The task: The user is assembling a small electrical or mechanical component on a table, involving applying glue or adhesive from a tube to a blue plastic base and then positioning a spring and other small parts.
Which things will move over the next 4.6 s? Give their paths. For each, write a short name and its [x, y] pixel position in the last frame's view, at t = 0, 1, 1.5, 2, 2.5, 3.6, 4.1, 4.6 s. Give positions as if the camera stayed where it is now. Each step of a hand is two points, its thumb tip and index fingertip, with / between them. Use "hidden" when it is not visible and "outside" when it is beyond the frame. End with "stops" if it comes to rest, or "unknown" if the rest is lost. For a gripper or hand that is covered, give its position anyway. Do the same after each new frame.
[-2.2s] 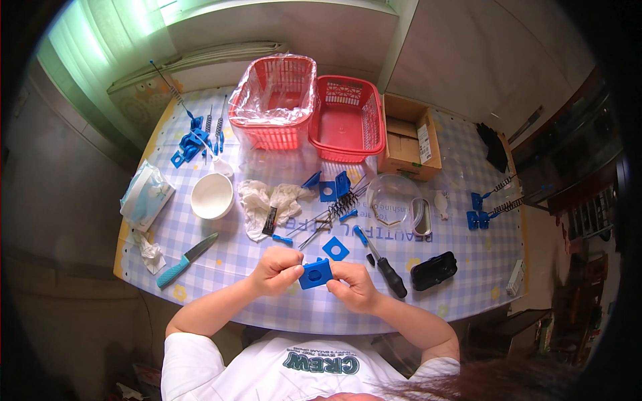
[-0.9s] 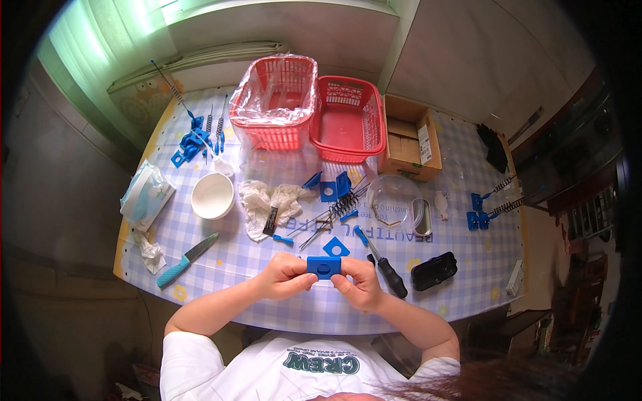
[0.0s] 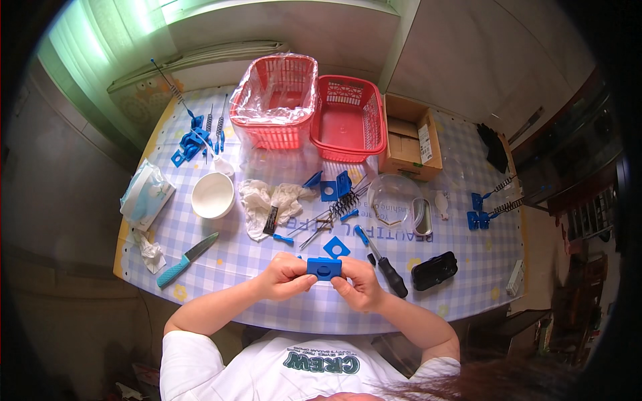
blue plastic base bracket: [324, 268] [325, 268] [326, 276] [321, 281] [320, 282] [322, 286] stops
right hand: [332, 280]/[333, 280] [332, 280]/[334, 281] [340, 271]/[343, 275] [336, 272]/[340, 278] [335, 277]/[343, 283] [336, 281]/[350, 285] stops

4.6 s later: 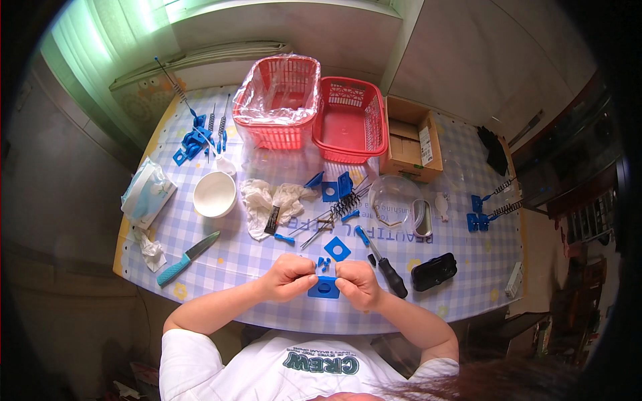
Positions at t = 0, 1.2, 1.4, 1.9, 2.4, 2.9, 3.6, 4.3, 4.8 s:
blue plastic base bracket: [324, 287] [327, 274] [327, 274] [328, 273] [329, 267] stops
right hand: [337, 282]/[351, 286] [335, 279]/[331, 282] [336, 280]/[331, 283] [334, 279]/[333, 282] [335, 272]/[332, 276] [334, 278]/[334, 282] [334, 279]/[333, 283] unknown

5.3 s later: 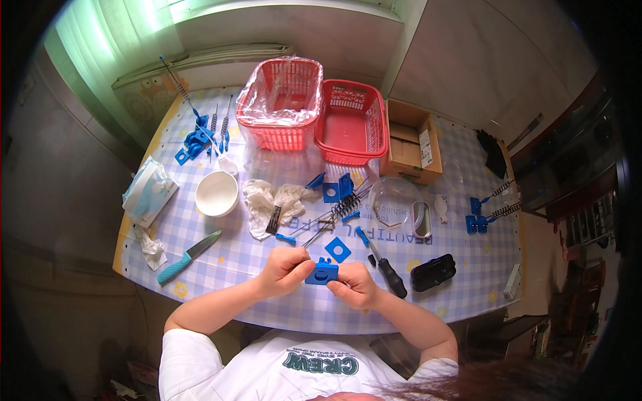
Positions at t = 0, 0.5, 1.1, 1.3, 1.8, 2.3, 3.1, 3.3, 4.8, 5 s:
blue plastic base bracket: [322, 274] [322, 280] [324, 283] [324, 283] [325, 280] [331, 263] [332, 262] [330, 265] [294, 219] [299, 221]
left hand: [313, 264]/[302, 271] [315, 268]/[303, 275] [318, 270]/[304, 278] [318, 270]/[304, 278] [319, 268]/[308, 275] [320, 264]/[313, 268] [319, 268]/[315, 262] [318, 269]/[319, 258] [286, 214]/[291, 211] [293, 215]/[300, 209]
right hand: [331, 285]/[330, 286] [335, 274]/[342, 281] [336, 275]/[346, 283] [336, 276]/[347, 282] [338, 273]/[347, 281] [345, 259]/[346, 270] [349, 268]/[338, 257] [343, 273]/[331, 256] [347, 244]/[343, 235] [339, 236]/[338, 230]

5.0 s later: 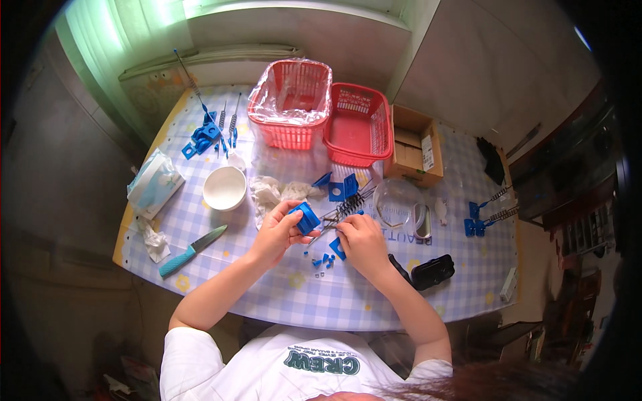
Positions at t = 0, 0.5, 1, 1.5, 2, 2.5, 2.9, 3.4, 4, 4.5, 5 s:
blue plastic base bracket: [304, 218] [311, 222] [305, 215] [300, 211] [279, 199] [290, 199] [295, 202] [324, 242] [324, 241] [319, 231] [321, 238]
small blue plastic lever arm: [291, 234] [291, 234] [291, 234] [291, 234] [291, 234] [291, 236] [295, 243] [348, 234] [343, 242] stops
left hand: [299, 212]/[305, 206] [304, 221]/[312, 207] [295, 212]/[304, 201] [283, 203]/[299, 196] [253, 191]/[276, 183] [277, 197]/[286, 184] [284, 201]/[291, 186] [319, 241]/[327, 226] [324, 256]/[329, 228] [322, 247]/[322, 213] [323, 254]/[326, 220]
right hand: [342, 234]/[341, 228] [343, 231]/[343, 227] [334, 249]/[331, 244] [340, 255]/[332, 248] [353, 242]/[351, 235] [301, 238]/[302, 234] [308, 244]/[308, 240] [346, 240]/[345, 229] [338, 246]/[336, 238] [343, 243]/[339, 230] [336, 248]/[333, 237]

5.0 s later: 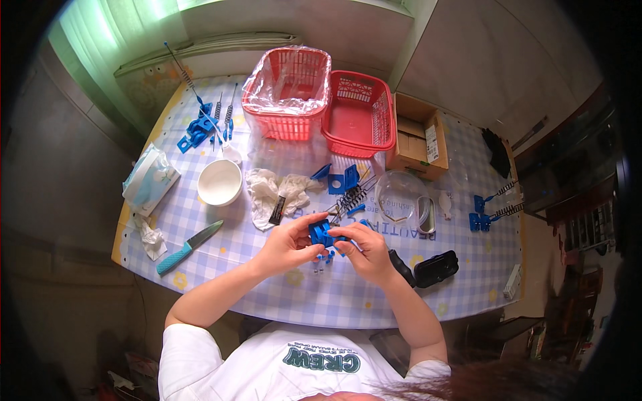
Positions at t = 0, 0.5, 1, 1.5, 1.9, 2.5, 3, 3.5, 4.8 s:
blue plastic base bracket: [321, 234] [321, 236] [319, 237] [318, 237] [316, 238] [324, 238] [326, 248] stops
small blue plastic lever arm: [340, 240] [334, 241] [332, 241] [327, 241] [325, 242] [339, 241] [342, 251] stops
left hand: [322, 250]/[326, 215] [321, 250]/[325, 222] [318, 250]/[322, 223] [319, 249]/[322, 222] [319, 250]/[320, 221] [322, 253]/[325, 212] [324, 261]/[329, 224] stops

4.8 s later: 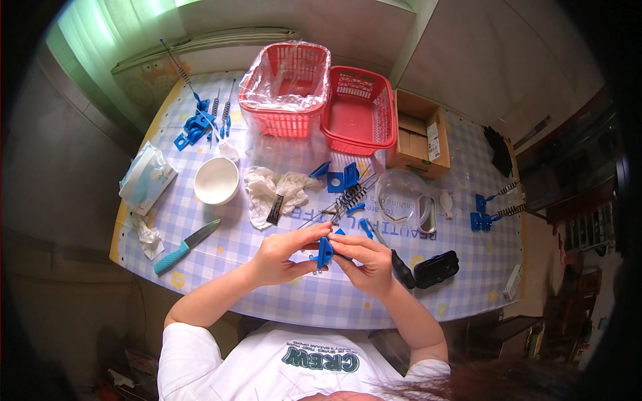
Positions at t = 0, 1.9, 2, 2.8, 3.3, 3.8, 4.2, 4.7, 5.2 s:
blue plastic base bracket: [324, 253] [314, 225] [314, 226] [325, 244] [322, 238] [319, 232] [316, 223] [316, 229] [303, 213]
small blue plastic lever arm: [338, 256] [331, 222] [332, 224] [341, 247] [337, 239] [333, 231] [334, 223] [334, 227] [313, 198]
left hand: [320, 262]/[328, 228] [313, 239]/[310, 206] [314, 242]/[310, 207] [322, 251]/[329, 227] unknown
right hand: [335, 258]/[332, 244] [327, 275]/[327, 269] [328, 274]/[327, 269] [338, 250]/[343, 244] [341, 253]/[339, 248] [366, 231]/[364, 224] [342, 225]/[343, 222] [347, 230]/[349, 227] [357, 234]/[352, 225]

